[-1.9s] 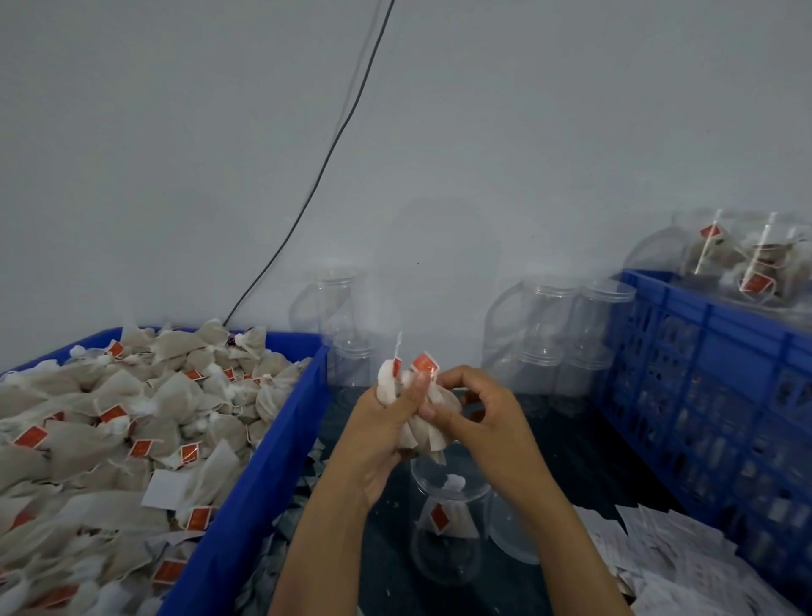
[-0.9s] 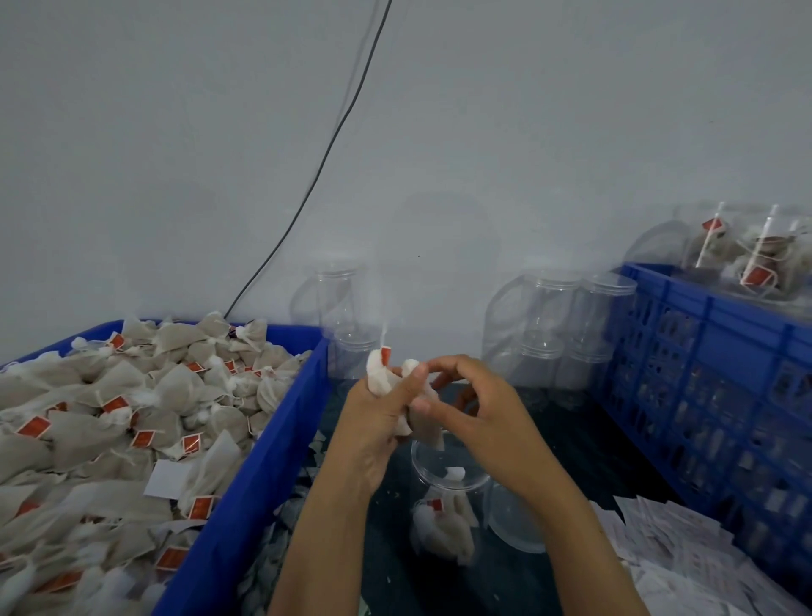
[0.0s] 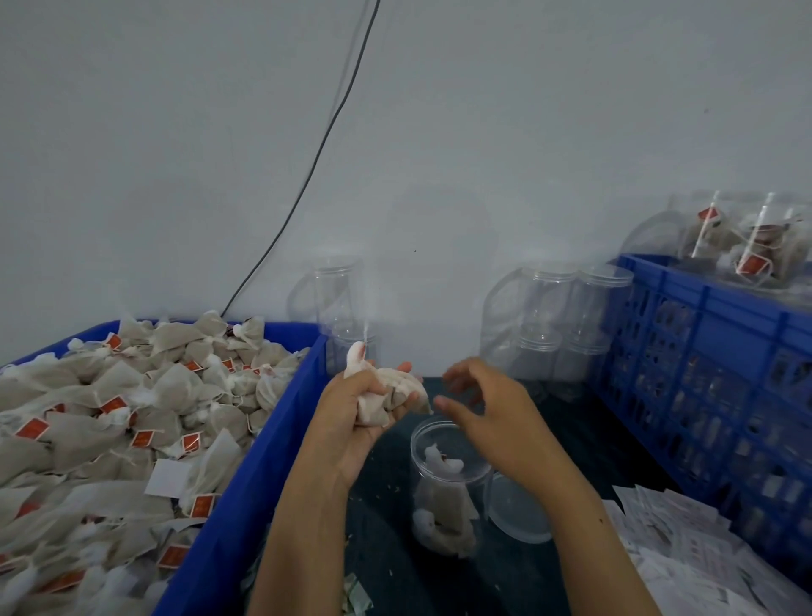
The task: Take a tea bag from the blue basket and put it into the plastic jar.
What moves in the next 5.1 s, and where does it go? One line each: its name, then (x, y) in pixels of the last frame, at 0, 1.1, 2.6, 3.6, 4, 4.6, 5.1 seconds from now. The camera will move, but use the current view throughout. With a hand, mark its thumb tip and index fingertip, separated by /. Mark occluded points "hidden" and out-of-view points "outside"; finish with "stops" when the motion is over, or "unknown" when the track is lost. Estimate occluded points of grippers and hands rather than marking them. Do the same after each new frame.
bunch of tea bags: (381, 394) (358, 397) (454, 414) (443, 475) hidden hidden hidden
tea bag with red tag: (401, 391) (449, 442) (449, 498) hidden hidden hidden hidden
left hand: (391, 385)/(380, 353) (377, 381)/(390, 358) (439, 385)/(438, 366) (400, 391)/(417, 382) (380, 386)/(397, 378) (368, 453)/(371, 441) (374, 589)/(355, 577)
right hand: (430, 399)/(440, 377) (442, 412)/(448, 412) (462, 387)/(458, 384) (449, 436)/(429, 444) (439, 440)/(452, 461) (523, 408)/(488, 395) (534, 521)/(507, 493)

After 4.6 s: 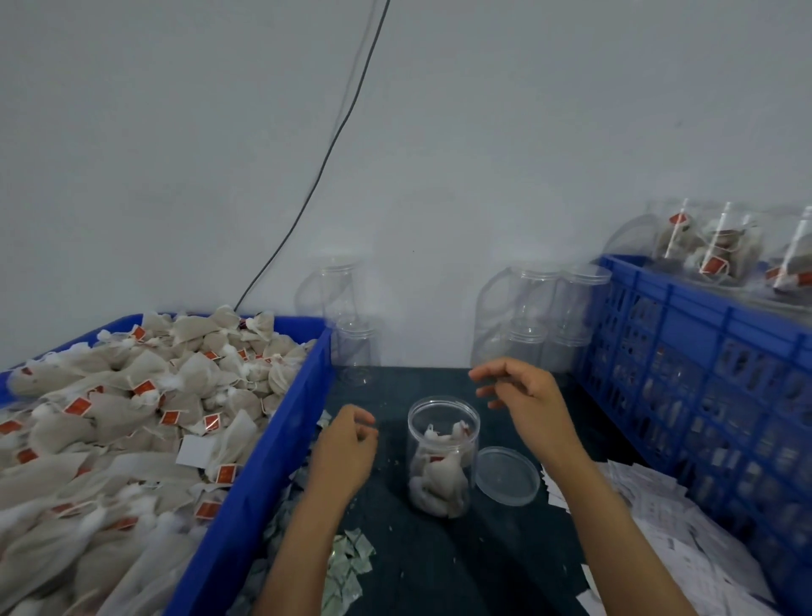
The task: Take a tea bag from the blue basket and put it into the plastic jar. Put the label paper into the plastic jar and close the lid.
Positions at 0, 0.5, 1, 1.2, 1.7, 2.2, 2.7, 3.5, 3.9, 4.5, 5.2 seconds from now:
clear plastic jar with tea bags: (441, 458) (441, 458) (441, 458) (441, 458) (441, 458) (441, 458) (439, 460) (441, 452) (442, 451) (464, 455) (464, 458)
small green desiccant packet: hidden (357, 532) (426, 390) (449, 412) hidden hidden hidden hidden hidden hidden hidden
white label paper: hidden hidden hidden hidden hidden hidden (559, 483) (559, 483) (557, 485) (549, 409) (465, 450)
left hand: (370, 430)/(374, 419) (376, 543)/(360, 533) (437, 403)/(416, 418) (457, 426)/(424, 406) (456, 418)/(455, 425) (445, 373)/(445, 374) (468, 489)/(407, 405) (472, 511)/(418, 438) (474, 510)/(421, 436) (489, 517)/(443, 432) (489, 516)/(445, 427)
right hand: (505, 390)/(474, 378) (514, 488)/(491, 464) (530, 499)/(505, 474) (536, 501)/(510, 475) (554, 492)/(533, 467) (608, 466)/(586, 442) (541, 496)/(555, 452) (580, 503)/(576, 510) (561, 499)/(580, 505) (561, 424)/(567, 424) (484, 447)/(460, 457)

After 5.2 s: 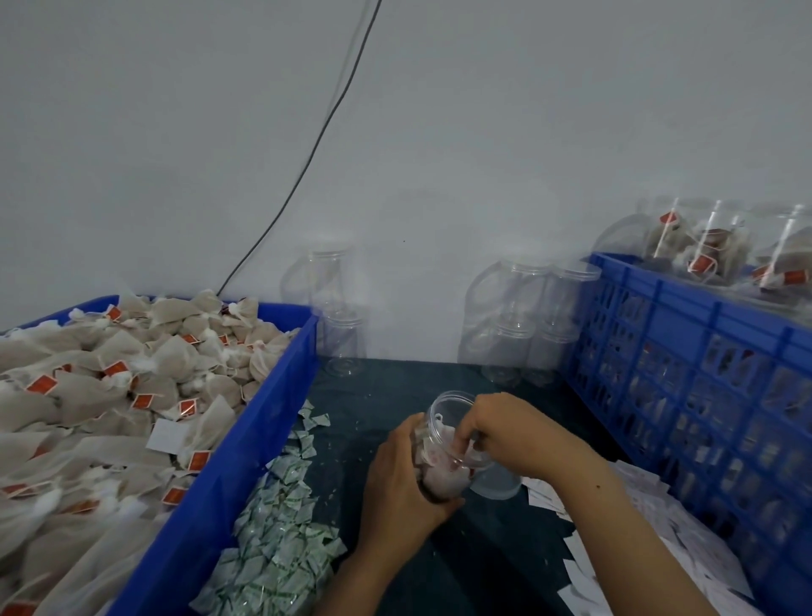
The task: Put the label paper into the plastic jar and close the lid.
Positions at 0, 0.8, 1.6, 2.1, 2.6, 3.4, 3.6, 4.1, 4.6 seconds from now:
clear plastic jar with tea bags: (448, 447) (435, 438) (470, 458) (446, 440) (444, 452) (435, 441) stops
clear round jar lid: (495, 479) (490, 464) (513, 427) (498, 424) (485, 422) (483, 428) (479, 420) stops
white label paper: (449, 439) (422, 440) hidden hidden hidden hidden hidden hidden hidden
left hand: (471, 506)/(429, 415) (455, 498)/(400, 425) (486, 517)/(448, 442) (453, 460)/(415, 409) (433, 435)/(454, 452) (429, 446)/(412, 421) (437, 446)/(421, 427) (433, 444)/(432, 436) (429, 436)/(422, 424)
right hand: (469, 435)/(444, 446) (466, 490)/(508, 398) (503, 414)/(497, 395) (485, 419)/(494, 377) (473, 422)/(466, 384) (480, 412)/(484, 397) (463, 424)/(498, 377) (464, 425)/(495, 379) (475, 428)/(487, 400)

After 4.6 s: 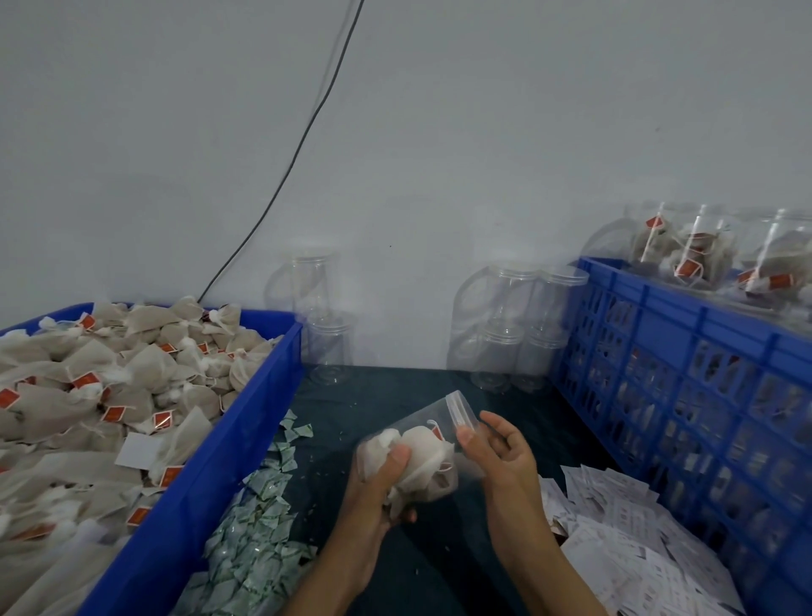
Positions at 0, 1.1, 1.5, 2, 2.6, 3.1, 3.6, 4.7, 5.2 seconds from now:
clear plastic jar with tea bags: (419, 453) (434, 460) (428, 449) (434, 451) (469, 433) (546, 346) (643, 289) (776, 259) (797, 267)
clear round jar lid: (466, 431) (477, 426) (461, 411) (464, 418) (500, 391) (587, 284) (704, 212) outside outside
left hand: (410, 449)/(405, 435) (411, 449)/(427, 447) (396, 441)/(428, 434) (402, 451)/(383, 422) (442, 450)/(437, 404) (559, 407)/(522, 337) (729, 321)/(640, 281) outside/(744, 247) outside/(770, 257)
right hand: (458, 440)/(473, 409) (446, 434)/(473, 403) (403, 477)/(449, 418) (401, 482)/(442, 440) (446, 450)/(481, 418) (535, 361)/(571, 318) (700, 270)/(717, 236) outside outside

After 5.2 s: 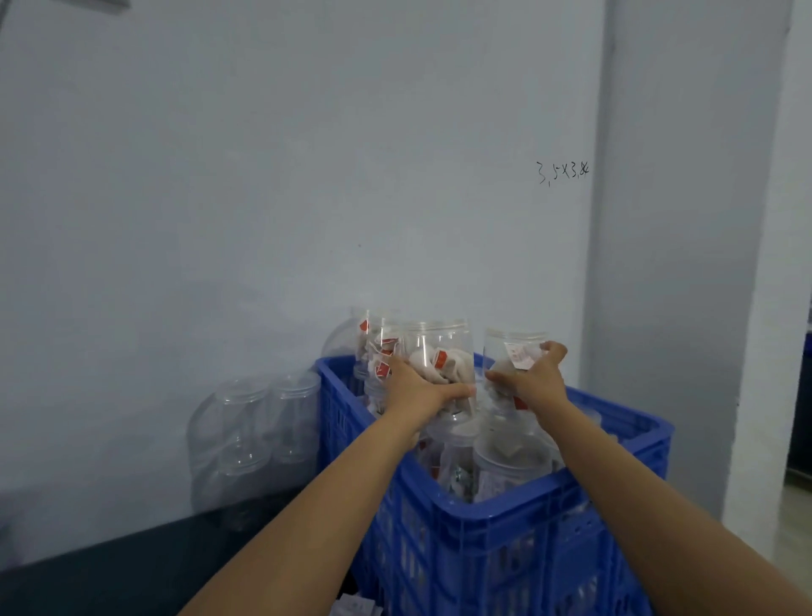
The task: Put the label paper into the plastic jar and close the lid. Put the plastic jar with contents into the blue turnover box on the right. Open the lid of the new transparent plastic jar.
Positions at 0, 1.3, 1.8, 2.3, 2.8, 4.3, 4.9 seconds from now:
clear plastic jar with tea bags: (439, 366) (471, 384) (471, 384) (471, 384) (471, 384) hidden hidden
clear round jar lid: (439, 328) (468, 343) (468, 343) (468, 343) hidden hidden hidden
empty clear plastic jar: (242, 427) (242, 427) (242, 427) (242, 427) (242, 422) outside outside
clear round jar lid: (241, 392) (241, 392) (241, 392) (241, 392) (242, 387) outside outside
left hand: (475, 391)/(416, 363) (400, 403)/(388, 388) (199, 530)/(209, 519) (189, 481)/(172, 472) (244, 444)/(215, 419) outside outside
right hand: (486, 372)/(537, 348) (494, 385)/(534, 376) (278, 482)/(293, 452) (233, 478)/(243, 457) (255, 445)/(274, 419) outside outside/(163, 604)

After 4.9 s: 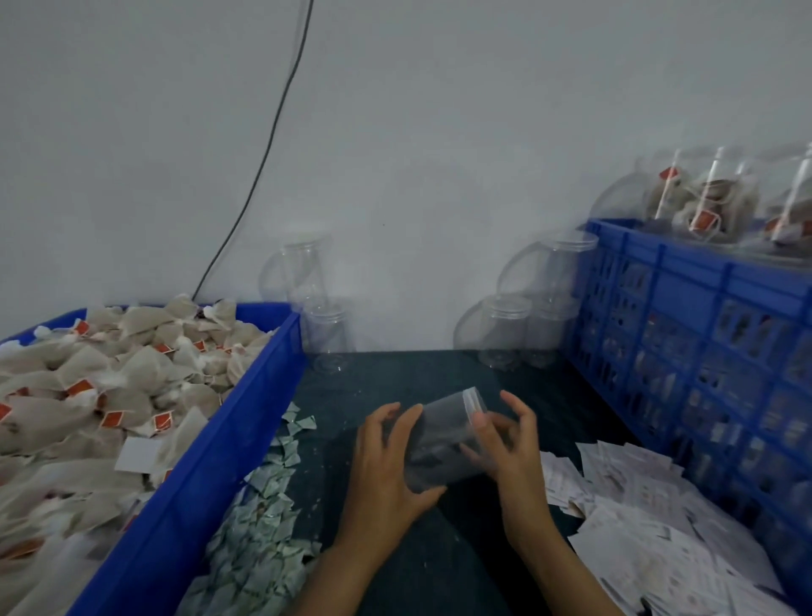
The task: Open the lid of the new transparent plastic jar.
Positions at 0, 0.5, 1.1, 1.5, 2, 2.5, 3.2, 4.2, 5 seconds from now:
empty clear plastic jar: (444, 439) (432, 444) (418, 442) (420, 452) (418, 452) (416, 455) (416, 452) (419, 454) (391, 428)
clear round jar lid: (480, 428) (485, 443) (457, 428) (478, 454) (471, 451) (470, 456) (469, 451) (473, 454) (493, 427)
left hand: (445, 487)/(428, 407) (411, 433)/(400, 402) (378, 419)/(402, 425) (394, 426)/(389, 407) (384, 425)/(387, 412) (383, 428)/(386, 414) (380, 425)/(388, 416) (385, 424)/(394, 414) (348, 407)/(374, 422)
right hand: (473, 415)/(493, 388) (490, 411)/(467, 401) (453, 427)/(445, 376) (485, 432)/(453, 407) (478, 418)/(453, 413) (469, 424)/(458, 413) (454, 446)/(468, 389) (467, 435)/(465, 402) (484, 453)/(464, 377)

